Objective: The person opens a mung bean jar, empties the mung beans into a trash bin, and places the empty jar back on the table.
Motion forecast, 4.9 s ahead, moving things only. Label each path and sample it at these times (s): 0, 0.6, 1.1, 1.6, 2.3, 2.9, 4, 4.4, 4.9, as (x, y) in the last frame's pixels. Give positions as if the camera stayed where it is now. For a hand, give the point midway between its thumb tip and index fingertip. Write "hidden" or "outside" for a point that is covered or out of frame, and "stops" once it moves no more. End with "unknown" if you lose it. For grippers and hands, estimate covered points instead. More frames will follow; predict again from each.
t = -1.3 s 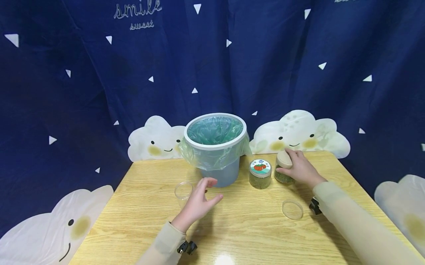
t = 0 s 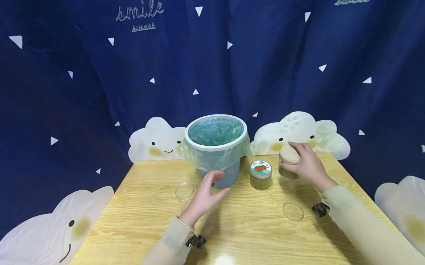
clear plastic mung bean jar: (289, 166) (274, 169) (259, 180) (251, 188) (246, 191) (244, 202) (244, 226) stops
beige jar lid: (290, 153) (276, 157) (261, 167) (253, 176) (250, 183) (251, 192) (253, 216) stops
left hand: (229, 181) (233, 182) (241, 183) (248, 186) (251, 190) (251, 201) (252, 227) (253, 232) (251, 228)
right hand: (286, 154) (271, 157) (256, 167) (248, 175) (243, 183) (243, 190) (242, 215) (244, 222) (247, 219)

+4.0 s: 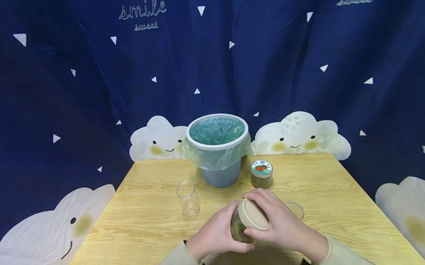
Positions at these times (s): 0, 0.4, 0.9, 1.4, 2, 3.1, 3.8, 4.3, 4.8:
clear plastic mung bean jar: (245, 225) (244, 228) (244, 226) (242, 220) (243, 214) (243, 217) stops
beige jar lid: (254, 215) (255, 220) (256, 217) (254, 211) (253, 206) (254, 209) stops
left hand: (253, 226) (254, 230) (252, 227) (249, 220) (249, 214) (249, 217) stops
right hand: (244, 214) (245, 221) (248, 218) (249, 210) (249, 205) (254, 212) (251, 209) (259, 216) (252, 213)

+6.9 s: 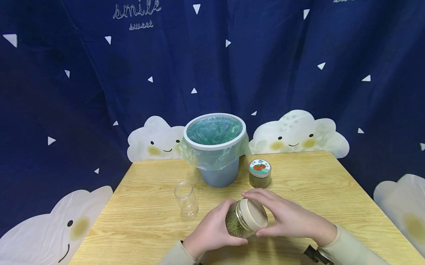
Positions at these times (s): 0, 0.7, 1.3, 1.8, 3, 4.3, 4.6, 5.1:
clear plastic mung bean jar: (240, 220) (238, 214) (236, 211) (236, 211) (237, 213) (234, 210) stops
beige jar lid: (254, 214) (267, 201) (294, 199) (311, 203) (316, 211) (319, 213) stops
left hand: (246, 222) (241, 216) (239, 215) (239, 214) (239, 216) (236, 213) stops
right hand: (251, 214) (263, 201) (289, 196) (307, 203) (312, 211) (296, 176) (288, 165) (277, 151)

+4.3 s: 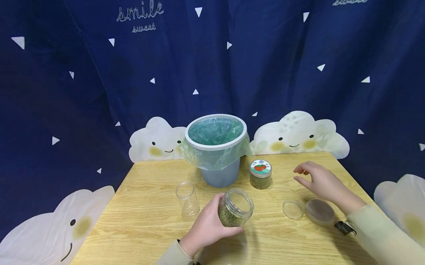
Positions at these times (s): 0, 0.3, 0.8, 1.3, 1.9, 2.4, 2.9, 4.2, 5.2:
clear plastic mung bean jar: (235, 209) (235, 208) (235, 208) (235, 209) (235, 209) (235, 209) (235, 210) (222, 198) (198, 157)
left hand: (237, 212) (236, 211) (238, 212) (238, 212) (238, 212) (237, 212) (238, 213) (225, 201) (200, 161)
right hand: (297, 176) (288, 165) (278, 151) (267, 141) (254, 138) (244, 139) stops

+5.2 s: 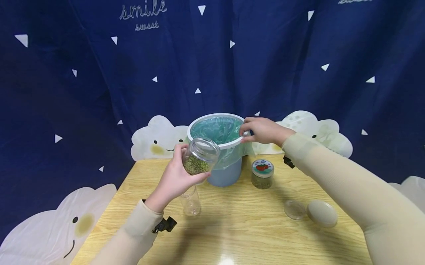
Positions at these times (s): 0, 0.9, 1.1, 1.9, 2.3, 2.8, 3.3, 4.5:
clear plastic mung bean jar: (201, 157) (189, 137) (189, 136) (187, 134) (187, 132) (187, 131) stops
left hand: (202, 160) (190, 137) (190, 137) (188, 135) (187, 135) (187, 132) stops

